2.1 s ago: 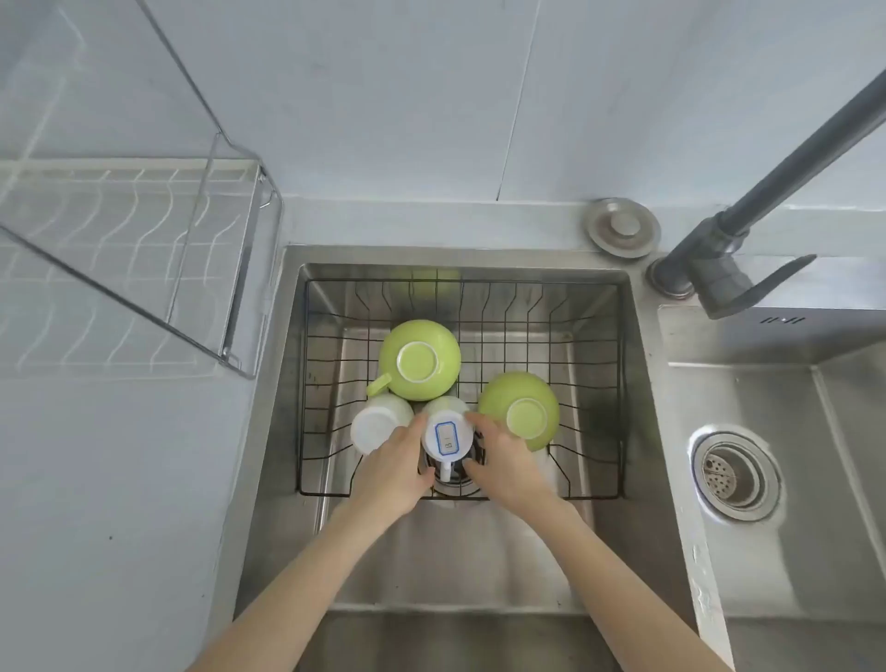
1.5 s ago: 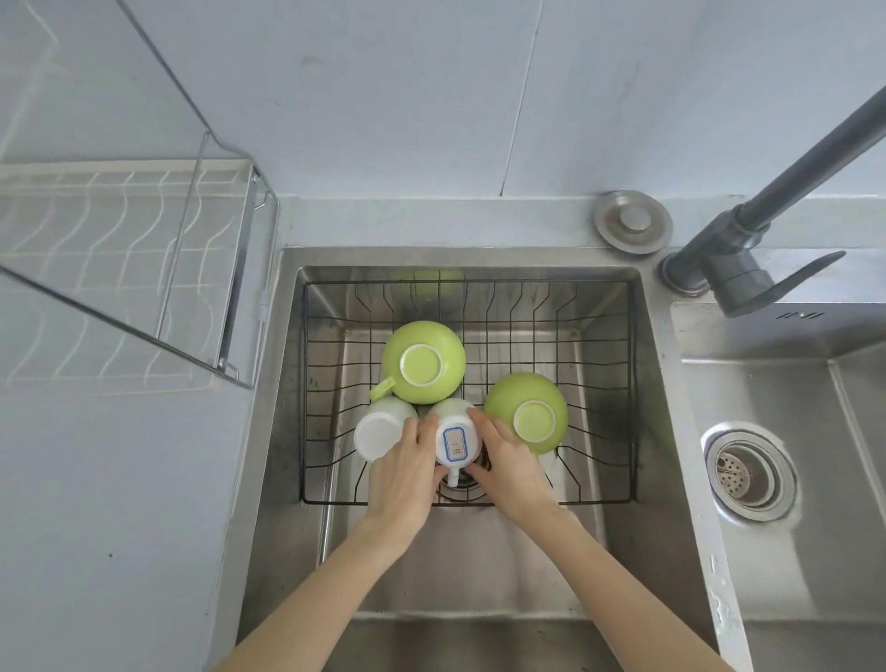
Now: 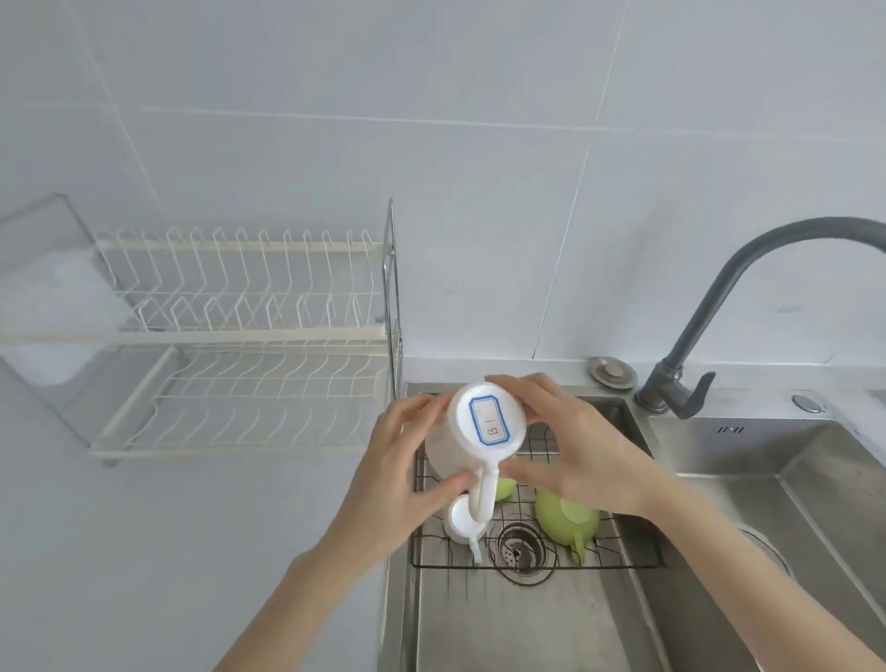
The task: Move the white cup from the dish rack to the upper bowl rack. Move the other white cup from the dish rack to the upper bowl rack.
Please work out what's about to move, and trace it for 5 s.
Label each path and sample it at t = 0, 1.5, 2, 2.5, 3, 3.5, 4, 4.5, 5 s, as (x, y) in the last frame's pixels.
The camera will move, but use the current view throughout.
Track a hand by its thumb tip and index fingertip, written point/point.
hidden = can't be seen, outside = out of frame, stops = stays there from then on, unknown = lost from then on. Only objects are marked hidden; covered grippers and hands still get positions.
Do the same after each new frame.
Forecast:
white cup with blue-bordered label: (475, 431) (324, 267) (330, 289) stops
left hand: (474, 476)/(464, 385) (313, 272)/(306, 236) (316, 291)/(315, 262) (298, 232)/(303, 194) (377, 275)/(373, 199) (486, 380)/(482, 307) (488, 466)/(478, 404) (469, 530)/(462, 478) (468, 539)/(449, 490)
right hand: (484, 463)/(467, 376) (317, 270)/(318, 221) (325, 289)/(327, 249) (327, 248)/(320, 212) (419, 302)/(413, 221) (508, 410)/(496, 334) (529, 479)/(510, 417) (514, 523)/(494, 471) (489, 531)/(481, 488)

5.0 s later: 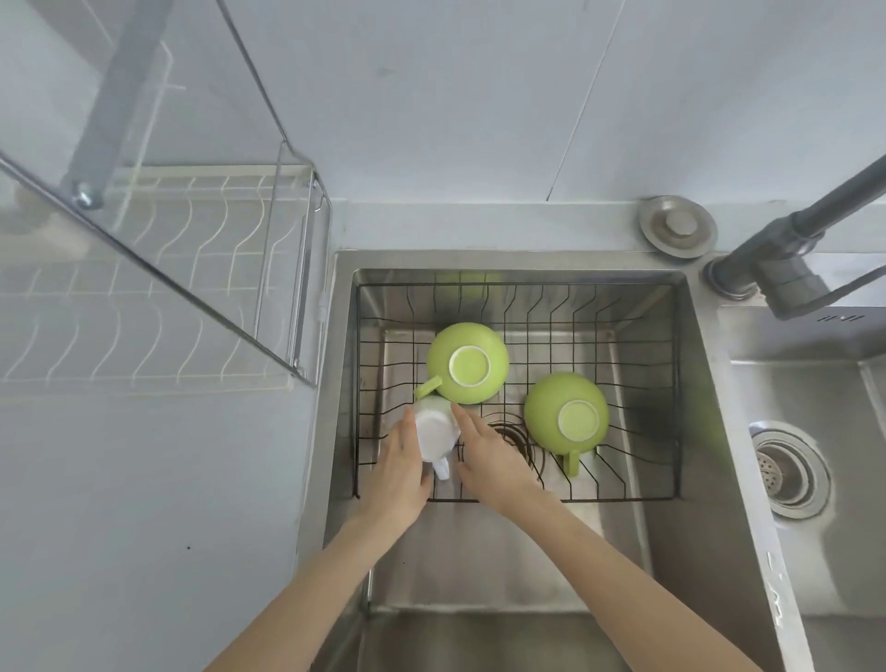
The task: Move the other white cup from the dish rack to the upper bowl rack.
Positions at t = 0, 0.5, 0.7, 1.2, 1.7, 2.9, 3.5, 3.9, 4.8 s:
plain white cup: (435, 427) (435, 431) (441, 432) (439, 472) (353, 517) hidden outside outside outside
left hand: (430, 467)/(409, 403) (429, 454)/(419, 404) (436, 455)/(427, 400) (444, 542)/(431, 446) (336, 639)/(292, 540) unknown
right hand: (458, 458)/(453, 398) (449, 449)/(449, 400) (451, 451)/(455, 398) (452, 517)/(452, 435) (352, 593)/(367, 459) unknown

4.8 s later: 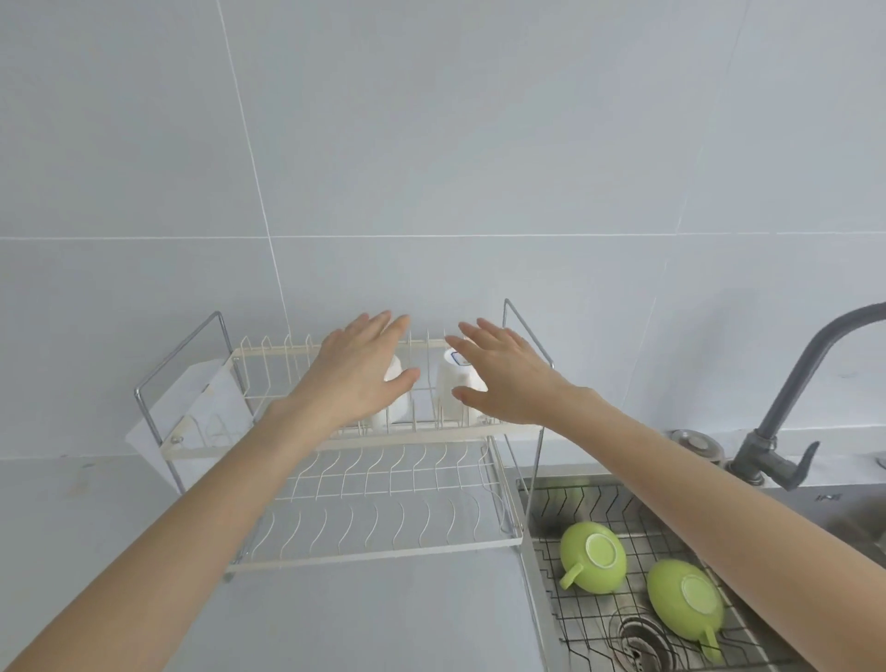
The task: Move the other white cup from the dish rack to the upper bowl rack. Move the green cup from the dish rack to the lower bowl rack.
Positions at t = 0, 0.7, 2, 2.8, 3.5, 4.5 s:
round green cup: (684, 599) (684, 599) (684, 599) (681, 590) (689, 575) (691, 581)
left hand: (424, 365)/(412, 308) (665, 443)/(643, 370) (722, 574)/(673, 522) (692, 587)/(669, 585) (689, 568)/(654, 560) (703, 636)/(630, 548)
right hand: (457, 383)/(451, 325) (689, 462)/(678, 386) (751, 582)/(732, 531) (704, 584)/(697, 567) (714, 571)/(708, 550) (709, 600)/(705, 535)

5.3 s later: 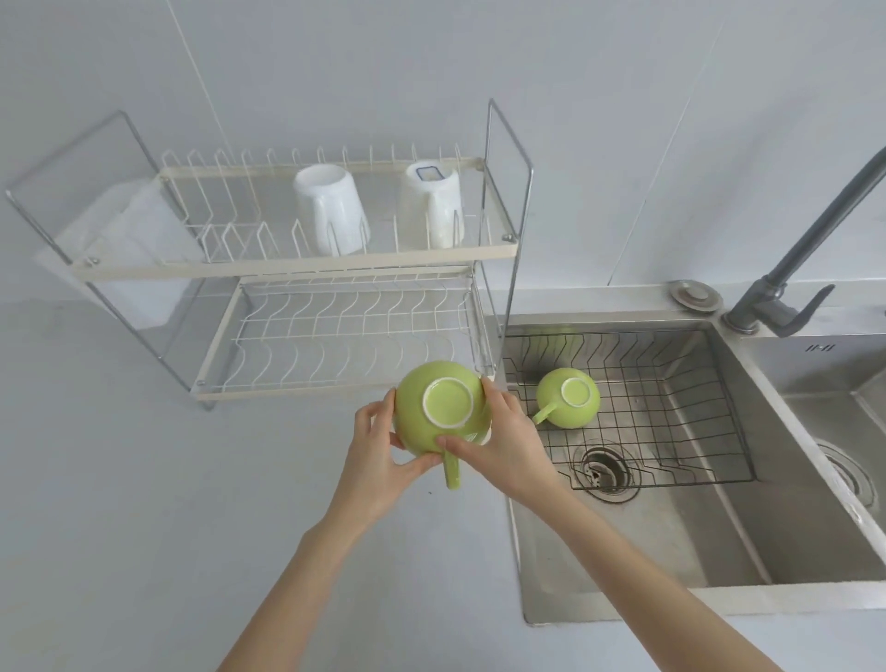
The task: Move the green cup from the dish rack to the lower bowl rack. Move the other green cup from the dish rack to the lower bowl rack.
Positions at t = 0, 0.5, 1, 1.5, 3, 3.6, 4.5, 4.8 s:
round green cup: (442, 407) (412, 337) (424, 331) stops
left hand: (445, 455)/(396, 382) (409, 371)/(383, 321) (421, 356)/(401, 323) (423, 354)/(398, 310) (568, 425)/(557, 383) (593, 415)/(574, 384) (569, 389)/(542, 373) (570, 391)/(545, 374)
right hand: (436, 434)/(479, 365) (404, 352)/(443, 312) (417, 334)/(451, 306) (417, 335)/(446, 297) (612, 439)/(616, 385) (642, 430)/(638, 387) (583, 401)/(595, 401) (583, 401)/(596, 399)

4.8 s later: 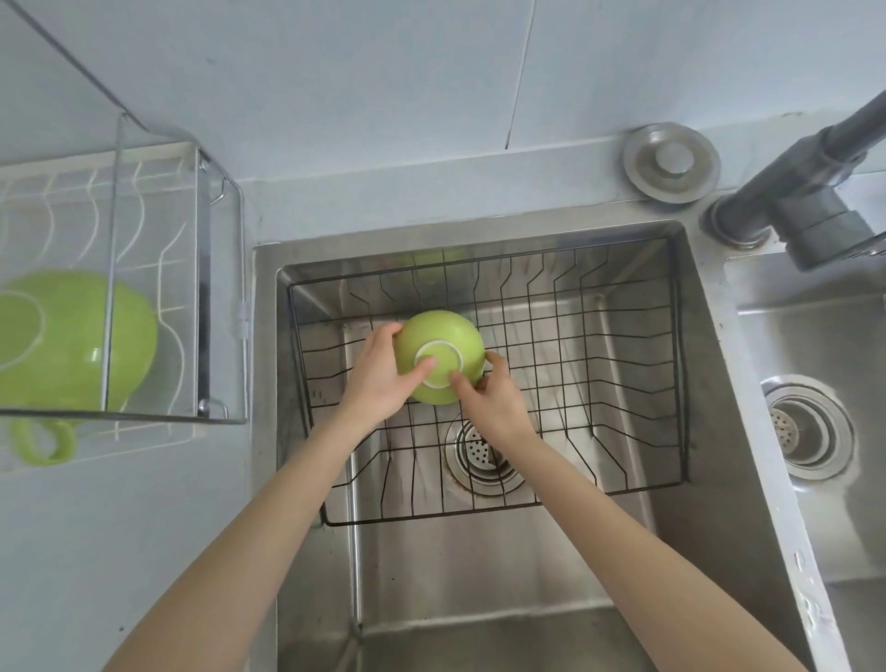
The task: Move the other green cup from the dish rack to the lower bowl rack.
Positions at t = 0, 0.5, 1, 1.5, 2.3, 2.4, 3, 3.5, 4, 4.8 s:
round green cup: (64, 345) (64, 345) (64, 345) (64, 345) (64, 345) (64, 345) (64, 345) (64, 345) (46, 354) (44, 357)
round green cup: (439, 356) (443, 412) (412, 530) (177, 657) outside outside outside outside outside outside
left hand: (433, 357)/(403, 322) (432, 431)/(400, 368) (392, 597)/(351, 482) outside/(82, 612) outside outside outside outside outside outside
right hand: (452, 371)/(485, 351) (461, 423)/(493, 382) (440, 536)/(471, 463) outside/(242, 557) outside outside outside outside outside outside

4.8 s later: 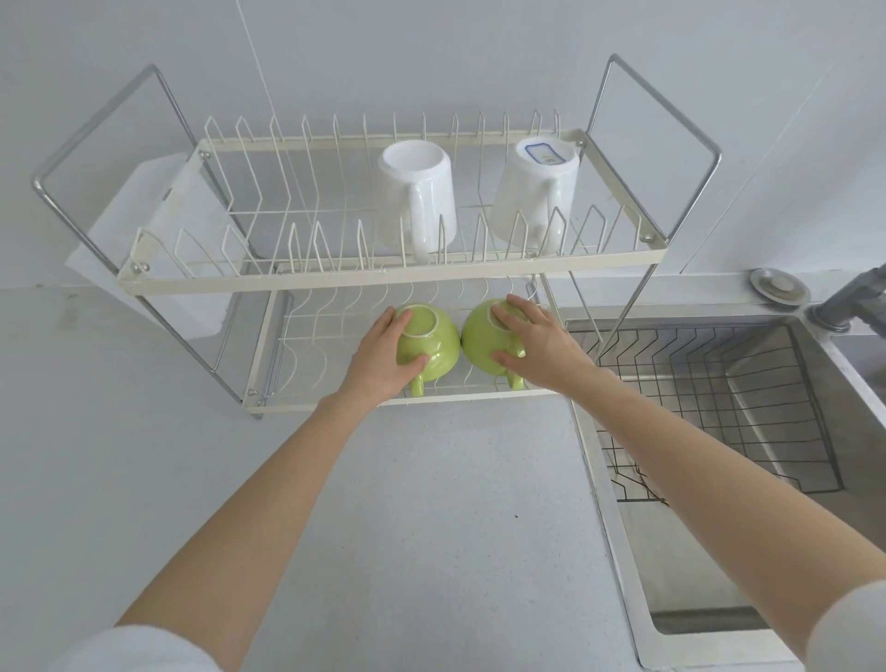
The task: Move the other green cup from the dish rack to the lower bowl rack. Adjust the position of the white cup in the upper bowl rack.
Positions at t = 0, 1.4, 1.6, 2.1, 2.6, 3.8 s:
plain white cup: (415, 197) (415, 197) (415, 197) (415, 197) (423, 205) (460, 204)
left hand: (424, 354)/(406, 306) (442, 370)/(425, 315) (441, 330)/(424, 278) (411, 132)/(404, 111) (440, 180)/(432, 126) (479, 180)/(467, 127)
right hand: (492, 351)/(495, 301) (524, 400)/(530, 322) (538, 377)/(537, 304) (570, 151)/(559, 123) (539, 178)/(528, 138) (535, 186)/(530, 141)

